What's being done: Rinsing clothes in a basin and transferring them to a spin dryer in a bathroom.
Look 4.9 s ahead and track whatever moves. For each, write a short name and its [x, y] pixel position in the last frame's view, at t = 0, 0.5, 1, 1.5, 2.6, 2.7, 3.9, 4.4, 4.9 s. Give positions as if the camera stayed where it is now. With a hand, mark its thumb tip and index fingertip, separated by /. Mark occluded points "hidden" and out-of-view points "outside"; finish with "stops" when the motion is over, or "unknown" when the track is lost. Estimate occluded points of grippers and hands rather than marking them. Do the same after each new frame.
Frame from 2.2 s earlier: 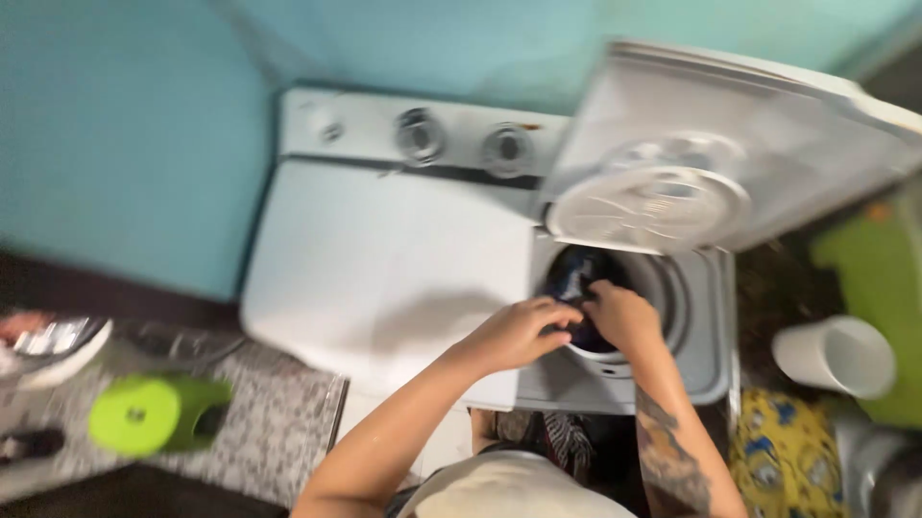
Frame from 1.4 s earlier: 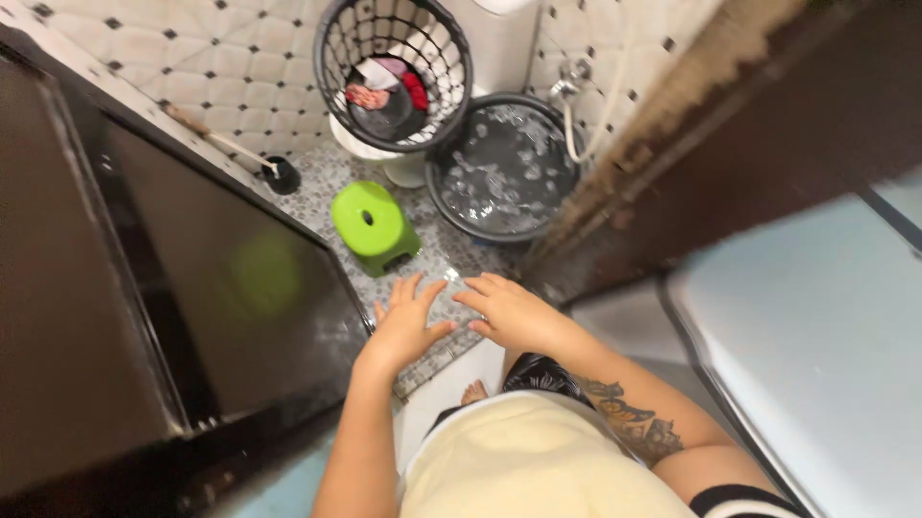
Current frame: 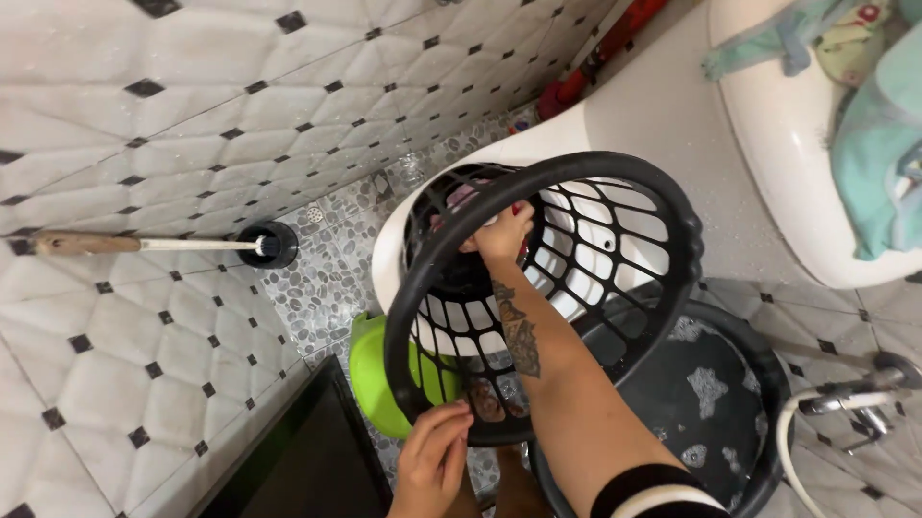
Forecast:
bundle of red, pink and white clothes: [483, 213] [711, 457] [633, 439] [682, 470] [643, 432] [694, 455] outside [707, 459] [735, 494]
left hand: [464, 428]/[466, 415] [631, 456]/[630, 434] [574, 414]/[566, 396] [619, 401]/[608, 396] [601, 407]/[593, 394] [653, 432]/[640, 424] [655, 409]/[656, 401] [651, 413]/[646, 405] [665, 470]/[672, 459]
right hand: [472, 219]/[496, 191] [636, 447]/[616, 428] [628, 413]/[632, 415] [680, 430]/[670, 437] [617, 457]/[625, 456] [651, 462]/[659, 459] outside [654, 435]/[649, 432] [636, 465]/[635, 454]

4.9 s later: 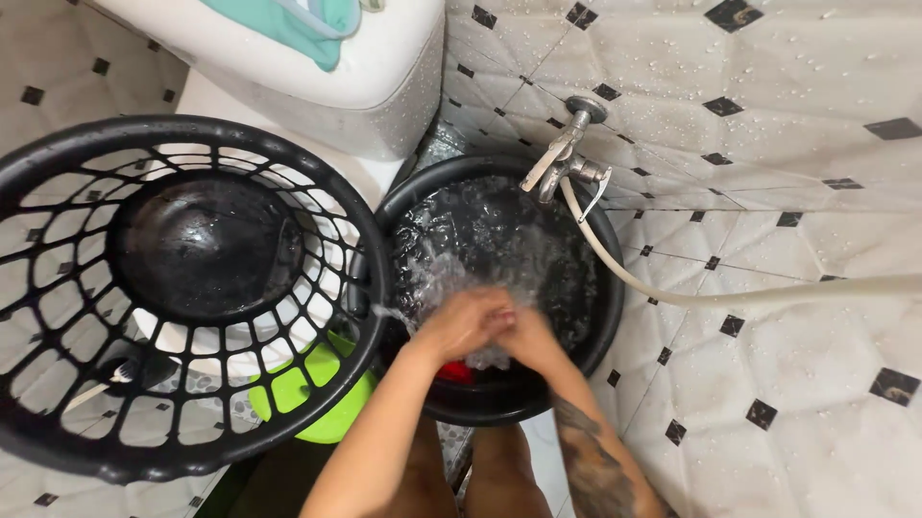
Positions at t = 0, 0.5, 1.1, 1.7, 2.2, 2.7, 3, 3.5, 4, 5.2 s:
bundle of red, pink and white clothes: [473, 328] [601, 335] [477, 296] [506, 355] [513, 322] [471, 277] [499, 305] [528, 294] [479, 289] [614, 487]
left hand: [498, 323]/[502, 309] [442, 363]/[447, 349] [436, 314]/[439, 298] [497, 388]/[489, 370] [421, 332]/[427, 308] [454, 323]/[454, 301] [509, 334]/[509, 326] [618, 441]/[631, 374] [456, 375]/[439, 328] outside/[618, 417]
right hand: [495, 331]/[494, 321] [656, 432]/[677, 406] [522, 318]/[525, 311] [552, 382]/[557, 357] [613, 347]/[601, 318] [491, 309]/[491, 299] [535, 342]/[530, 326] [541, 323]/[558, 285] [484, 307]/[488, 294] [822, 359]/[611, 354]

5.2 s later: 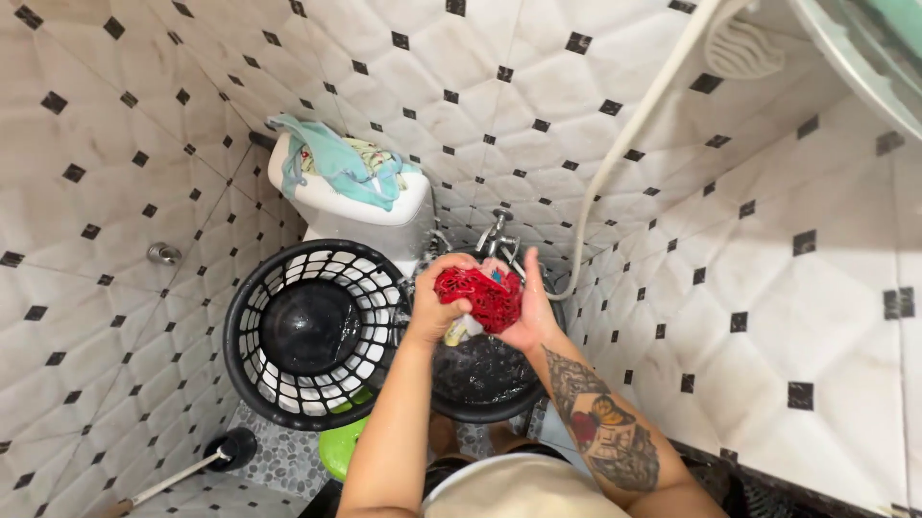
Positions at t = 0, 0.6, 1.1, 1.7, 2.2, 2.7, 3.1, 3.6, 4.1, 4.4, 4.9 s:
bundle of red, pink and white clothes: [478, 298] [454, 352] [439, 324] outside outside outside outside outside [892, 408] outside outside
left hand: [470, 306]/[468, 268] [482, 342]/[464, 346] [432, 275]/[455, 297] outside/[695, 517] outside outside outside outside [893, 422]/[902, 396] outside outside
right hand: [537, 260]/[480, 271] [405, 393]/[406, 385] [454, 338]/[454, 342] outside outside outside outside outside [906, 458]/[904, 410] outside outside

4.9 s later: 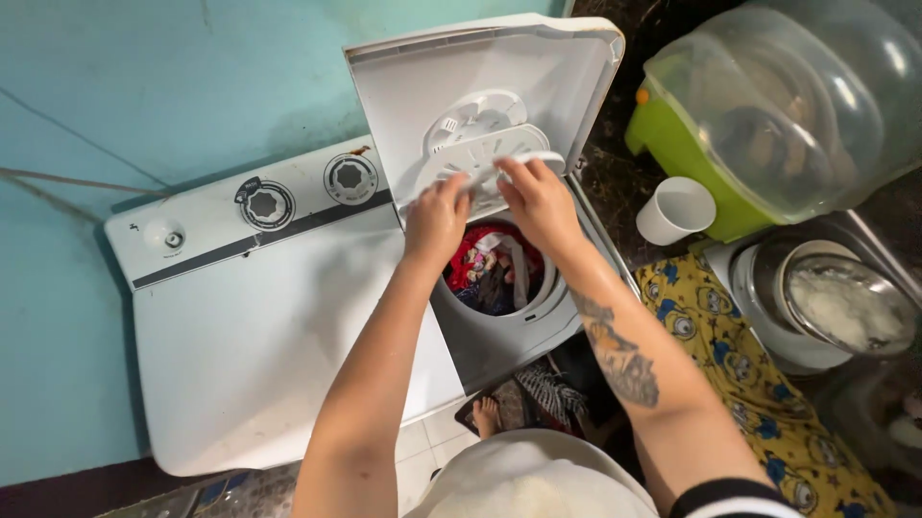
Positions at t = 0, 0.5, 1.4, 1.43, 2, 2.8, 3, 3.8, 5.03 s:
white outer spin dryer lid: [478, 98] [478, 98] [481, 110] [480, 114] [527, 260] [513, 265] stops
round white slotted inner cover: [487, 170] [502, 261] [504, 259] [503, 259] hidden hidden hidden hidden hidden
left hand: [469, 193]/[460, 169] [481, 313]/[492, 307] [480, 312]/[486, 305] [484, 310]/[489, 302] [468, 388]/[482, 395] [477, 394]/[487, 334] [488, 408]/[485, 341] [495, 399]/[489, 343] outside/[405, 502]
right hand: [498, 191]/[497, 163] [521, 259]/[525, 261] [467, 79]/[481, 12] [467, 80]/[480, 21] [544, 354]/[546, 329] [443, 193]/[427, 176] [438, 162]/[418, 152] [450, 181]/[415, 154] [569, 494]/[571, 487]

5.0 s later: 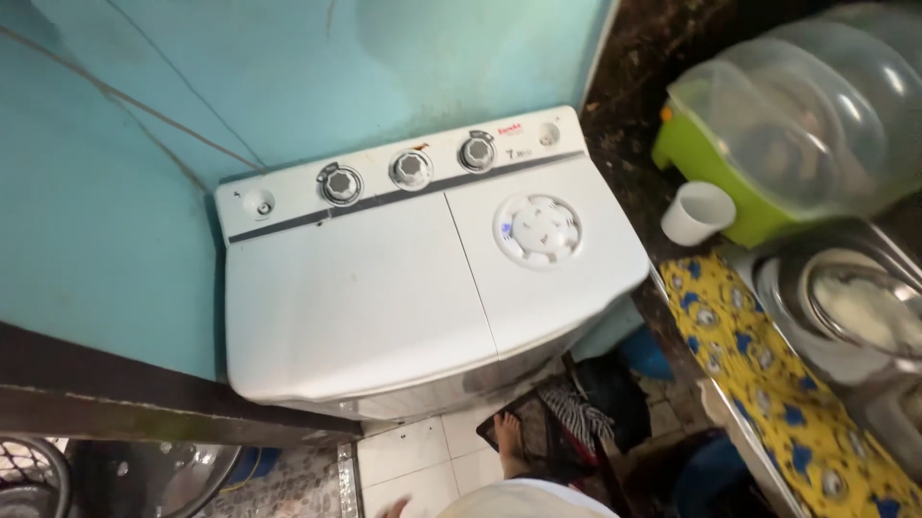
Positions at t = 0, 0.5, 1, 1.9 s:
right hand: [588, 491]/[591, 486] outside [524, 511]/[534, 437] outside/[517, 476]

